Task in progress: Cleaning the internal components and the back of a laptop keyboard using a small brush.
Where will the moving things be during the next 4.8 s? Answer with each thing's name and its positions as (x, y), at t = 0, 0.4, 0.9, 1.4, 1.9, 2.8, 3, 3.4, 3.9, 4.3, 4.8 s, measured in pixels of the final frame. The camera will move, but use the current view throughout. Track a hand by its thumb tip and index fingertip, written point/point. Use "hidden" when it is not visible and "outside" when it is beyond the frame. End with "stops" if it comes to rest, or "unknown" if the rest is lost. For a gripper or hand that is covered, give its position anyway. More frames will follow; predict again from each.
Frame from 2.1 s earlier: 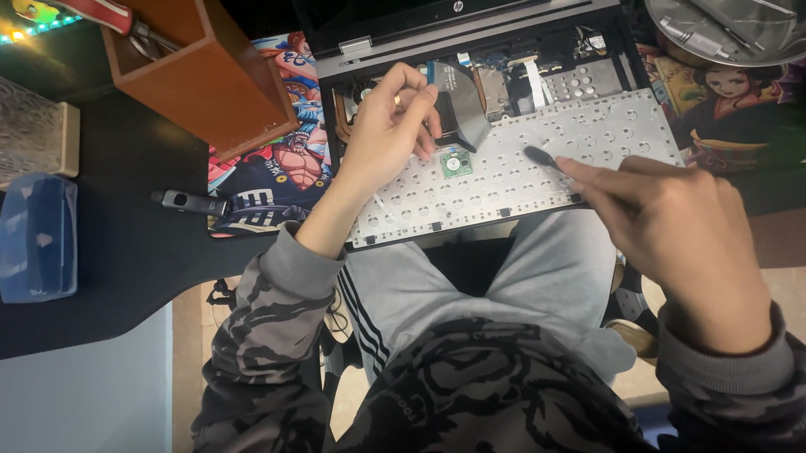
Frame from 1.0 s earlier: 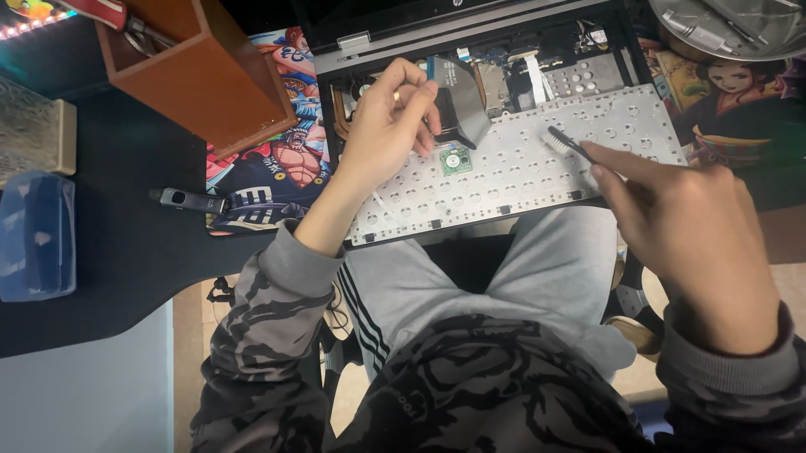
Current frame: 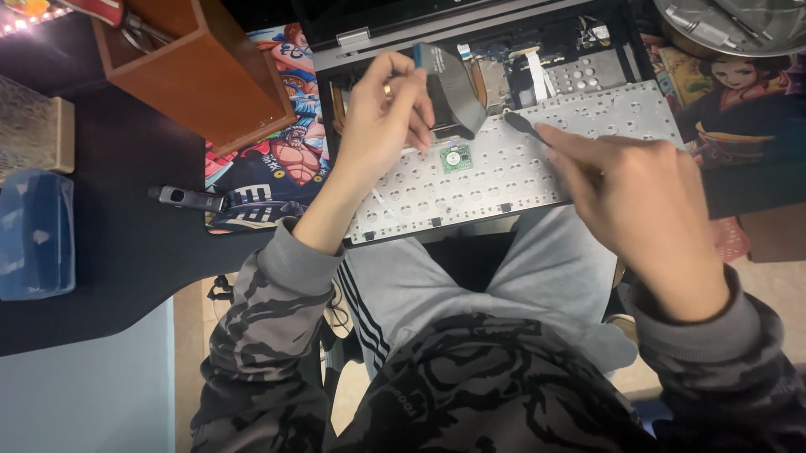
black and yellow toothbrush: (525, 127) (493, 133) (490, 136) (495, 168) (496, 193) (529, 194) (516, 215) (551, 203) (584, 192) (609, 192) (583, 192)
wide black ribbon cable: (452, 88) (440, 78) (439, 78) (460, 93) stops
left hand: (424, 71)/(419, 86) (406, 63)/(406, 79) (403, 62)/(403, 76) (431, 79)/(428, 95) stops
right hand: (550, 160)/(544, 128) (517, 162)/(515, 139) (514, 163)/(494, 131) (529, 199)/(516, 175) (536, 226)/(522, 204) (562, 234)/(549, 204) (559, 246)/(541, 213) (587, 244)/(572, 210) (616, 235)/(608, 203) (638, 232)/(634, 202) (618, 233)/(606, 201)

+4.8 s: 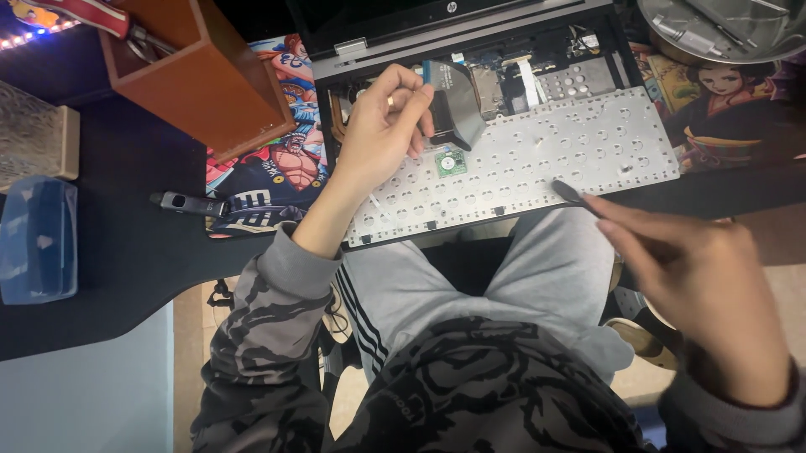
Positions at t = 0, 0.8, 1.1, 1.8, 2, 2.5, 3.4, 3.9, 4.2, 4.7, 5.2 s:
black and yellow toothbrush: (573, 195) (499, 142) (488, 130) (502, 120) (495, 130) (472, 153) (447, 162) (450, 174) (475, 160) (499, 124) (497, 170)
wide black ribbon cable: (457, 102) (437, 89) (435, 88) (432, 88) (432, 87) (431, 87) (432, 86) (434, 85) (434, 87) (432, 87) (445, 92)
left hand: (429, 89)/(425, 104) (401, 72)/(399, 87) (400, 73)/(398, 86) (397, 72)/(396, 85) (395, 72)/(395, 84) (395, 70)/(395, 81) (395, 70)/(395, 83) (397, 71)/(397, 81) (397, 71)/(395, 82) (395, 71)/(394, 84) (414, 78)/(411, 92)
right hand: (608, 235)/(596, 203) (529, 172)/(518, 147) (519, 159)/(508, 134) (529, 148)/(522, 124) (526, 160)/(513, 133) (499, 182)/(490, 155) (472, 189)/(463, 162) (483, 197)/(469, 175) (503, 189)/(492, 164) (525, 154)/(522, 127) (530, 202)/(518, 178)

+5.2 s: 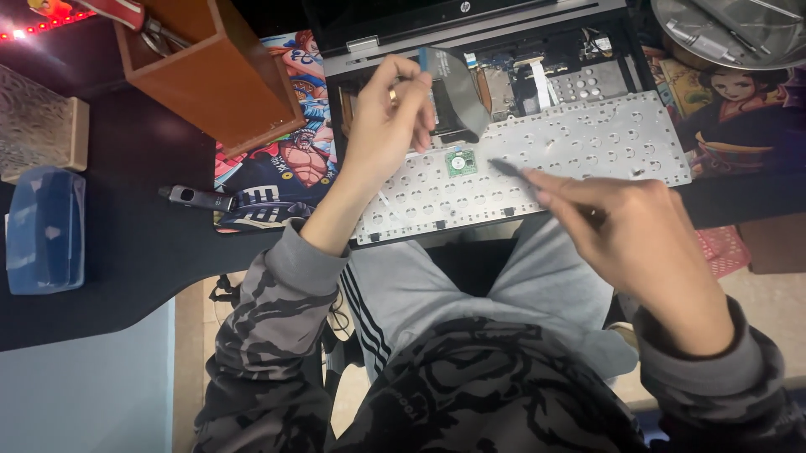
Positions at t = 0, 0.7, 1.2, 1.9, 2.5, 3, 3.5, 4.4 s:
black and yellow toothbrush: (510, 170) (514, 198) (507, 215) (499, 191) (478, 203) (473, 208) (501, 191) (515, 198)
right hand: (542, 202)/(531, 179) (549, 231)/(535, 210) (543, 251)/(523, 216) (529, 223)/(512, 192) (513, 236)/(495, 206) (511, 239)/(490, 210) (527, 216)/(504, 188) (552, 236)/(536, 206)

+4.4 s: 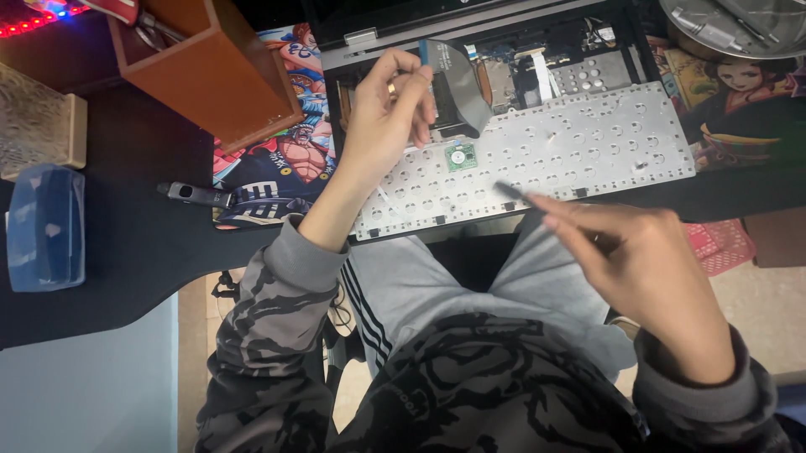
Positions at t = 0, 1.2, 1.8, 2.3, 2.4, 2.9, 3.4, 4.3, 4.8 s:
black and yellow toothbrush: (515, 193) (573, 185) (600, 176) (581, 179) (554, 188) (495, 187) (460, 197) (447, 174) (436, 169)
right hand: (552, 231)/(536, 201) (603, 228)/(595, 200) (628, 221)/(625, 189) (613, 223)/(591, 194) (587, 227)/(575, 198) (530, 221)/(513, 190) (492, 225)/(475, 203) (473, 197)/(459, 169) (465, 193)/(449, 166)

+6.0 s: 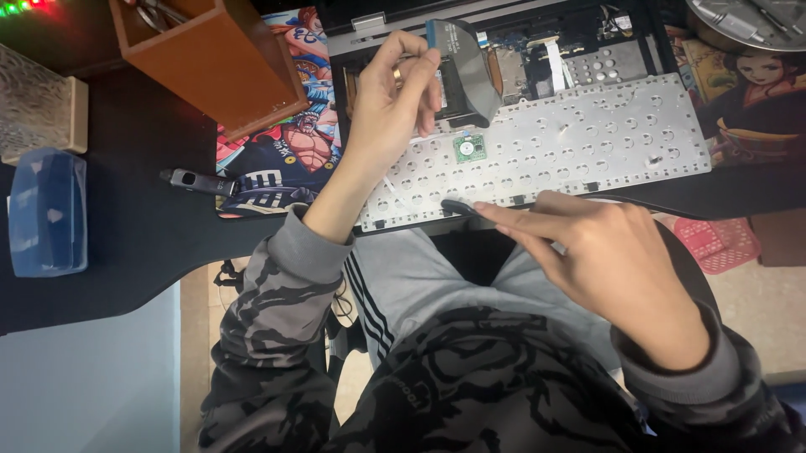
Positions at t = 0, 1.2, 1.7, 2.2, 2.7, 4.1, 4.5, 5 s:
black and yellow toothbrush: (466, 208) (474, 198) (464, 163) (482, 153) (507, 115) (540, 200) (532, 191) (487, 171)
wide black ribbon cable: (470, 69) (469, 69) (468, 68) (467, 67) (445, 60) (531, 71) (537, 150) (537, 150)
thin white ribbon cable: (389, 184) (389, 184) (389, 184) (389, 184) (389, 184) (389, 184) (389, 184) (413, 128)
left hand: (436, 55)/(432, 69) (436, 55)/(432, 68) (434, 56)/(432, 68) (434, 53)/(430, 67) (408, 42)/(406, 58) (475, 101)/(476, 110) (407, 153)/(400, 139) (399, 140)/(403, 138)
right hand: (510, 231)/(480, 202) (510, 227)/(494, 200) (492, 188)/(482, 163) (510, 181)/(505, 157) (527, 139)/(525, 124) (558, 235)/(539, 192) (546, 222)/(537, 192) (514, 198)/(497, 170)

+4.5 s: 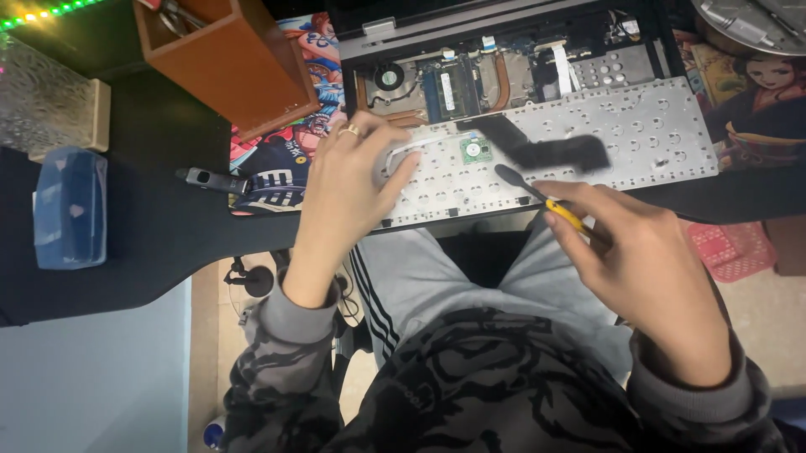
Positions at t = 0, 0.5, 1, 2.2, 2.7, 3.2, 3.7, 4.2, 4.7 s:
black and yellow toothbrush: (535, 193) (491, 172) (447, 155) (454, 141) (458, 165) (476, 188) (500, 206) (500, 212) (484, 218)
thin white ribbon cable: (409, 146) (420, 131) (411, 125) (425, 111) stops
left hand: (414, 155)/(407, 141) (407, 142)/(410, 140) (400, 135)/(410, 119) (401, 135)/(420, 118) (397, 137)/(418, 120) (414, 150)/(419, 122) (414, 147)/(419, 123) (418, 155)/(418, 122) (419, 157)/(416, 124)
right hand: (549, 223)/(541, 194) (518, 199)/(501, 172) (480, 179)/(457, 157) (482, 177)/(467, 145) (491, 197)/(466, 173) (510, 220)/(481, 188) (535, 241)/(509, 211) (535, 248)/(504, 219) (518, 243)/(496, 220)

